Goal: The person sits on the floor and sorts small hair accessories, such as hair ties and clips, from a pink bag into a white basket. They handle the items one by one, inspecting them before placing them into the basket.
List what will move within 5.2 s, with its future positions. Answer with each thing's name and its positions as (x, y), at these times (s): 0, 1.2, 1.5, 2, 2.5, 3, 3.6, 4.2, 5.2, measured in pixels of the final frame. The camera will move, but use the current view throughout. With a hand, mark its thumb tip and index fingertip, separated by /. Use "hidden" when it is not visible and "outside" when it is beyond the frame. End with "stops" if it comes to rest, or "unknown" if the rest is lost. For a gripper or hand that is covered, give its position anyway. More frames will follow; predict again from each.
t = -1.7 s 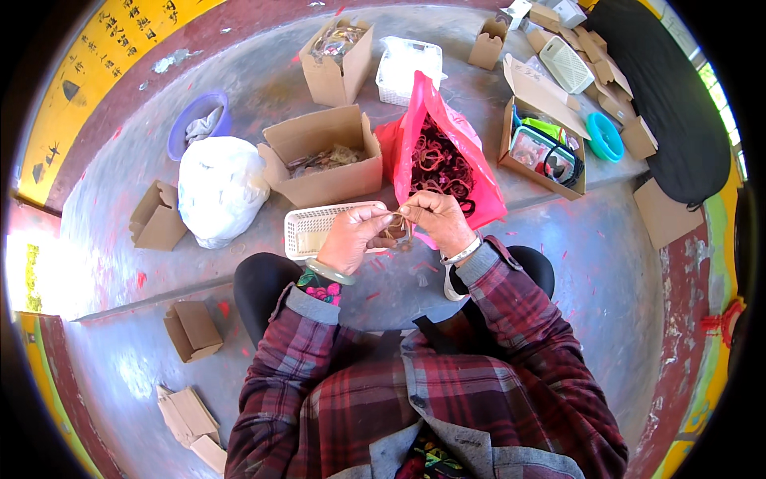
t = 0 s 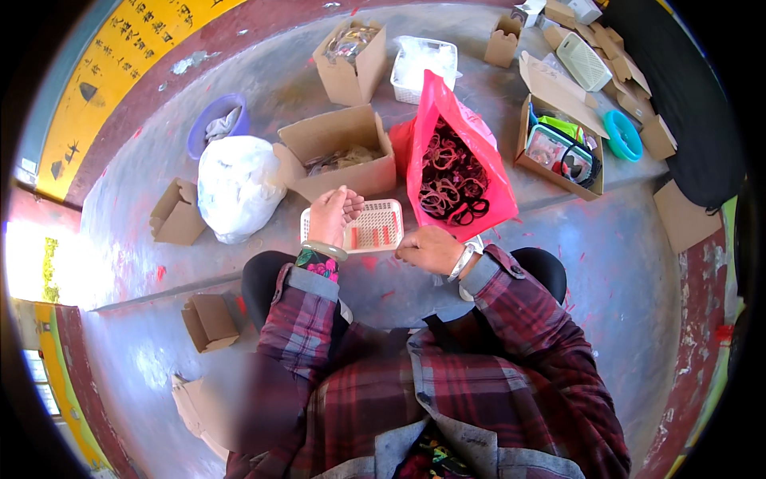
small clear bag with red strip: hidden hidden hidden hidden hidden (390, 229) (396, 214) (394, 208) (379, 206)
left hand: (339, 187)/(349, 192) (374, 229)/(376, 228) (373, 230)/(374, 228) (378, 232)/(374, 233) (376, 222)/(376, 222) (384, 208)/(389, 209) (396, 214)/(403, 216) (393, 216)/(397, 218) (384, 209)/(390, 208)
right hand: (402, 252)/(404, 256) (413, 274)/(419, 271) (413, 275)/(418, 271) (413, 275)/(419, 271) (412, 272)/(418, 270) (403, 225)/(401, 224) (405, 229)/(408, 233) (403, 228)/(405, 231) (418, 213)/(422, 203)

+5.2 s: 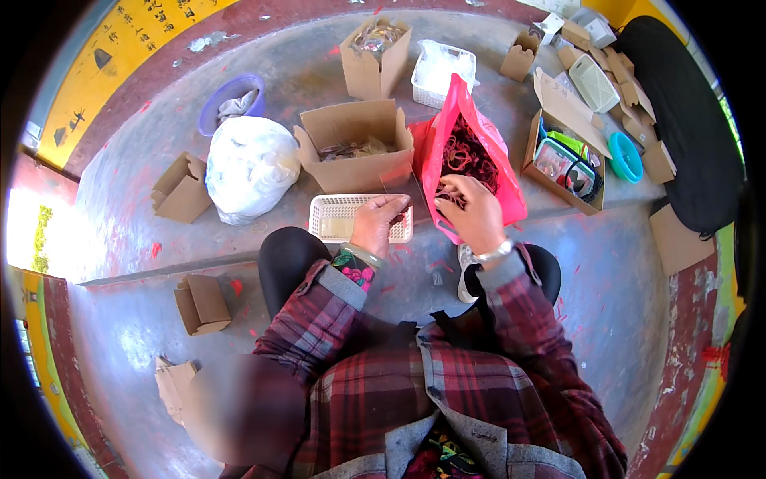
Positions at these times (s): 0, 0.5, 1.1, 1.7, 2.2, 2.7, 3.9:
small clear bag with red strip: (397, 196) (430, 214) (416, 220) (442, 229) (465, 236) (426, 231) (414, 223)
left hand: (402, 199)/(408, 199) (425, 231)/(427, 229) (415, 244)/(415, 243) (413, 240)/(412, 231) (446, 263)/(445, 238) (413, 237)/(415, 236) (410, 234)/(415, 234)
right hand: (440, 204)/(443, 196) (528, 380)/(526, 370) (508, 346)/(508, 331) (461, 291)/(456, 268) (460, 250)/(440, 243) (429, 242)/(424, 248) (423, 242)/(425, 246)

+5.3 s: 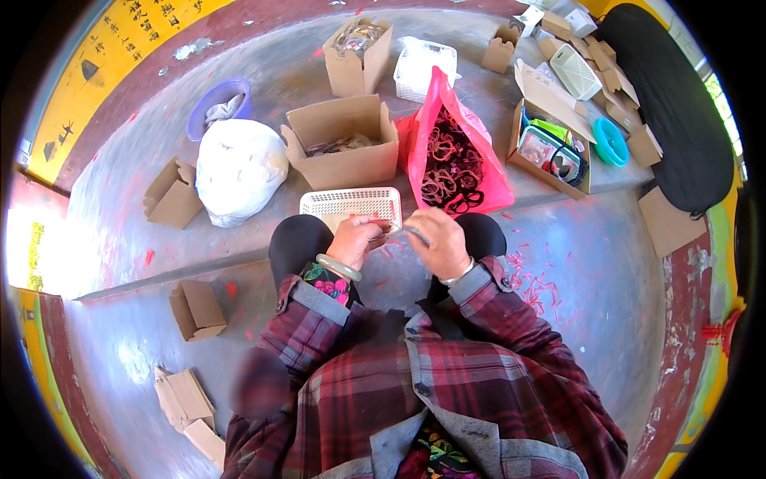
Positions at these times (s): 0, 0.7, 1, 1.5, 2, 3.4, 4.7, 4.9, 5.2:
small clear bag with red strip: (390, 229) (400, 238) (398, 241) (396, 245) (394, 247) (405, 220) (393, 215) stops
left hand: (381, 229)/(389, 224) (401, 243)/(403, 233) (397, 259)/(393, 258) (397, 261)/(392, 259) (402, 263)/(404, 249) (406, 240)/(409, 238) (399, 235)/(402, 234) stops
right hand: (408, 237)/(407, 226) (407, 242)/(408, 241) (402, 248)/(400, 244) (402, 253)/(400, 249) (402, 252)/(407, 255) (469, 170)/(473, 156) (447, 201)/(450, 181) (450, 199)/(451, 180) (463, 192)/(456, 177)

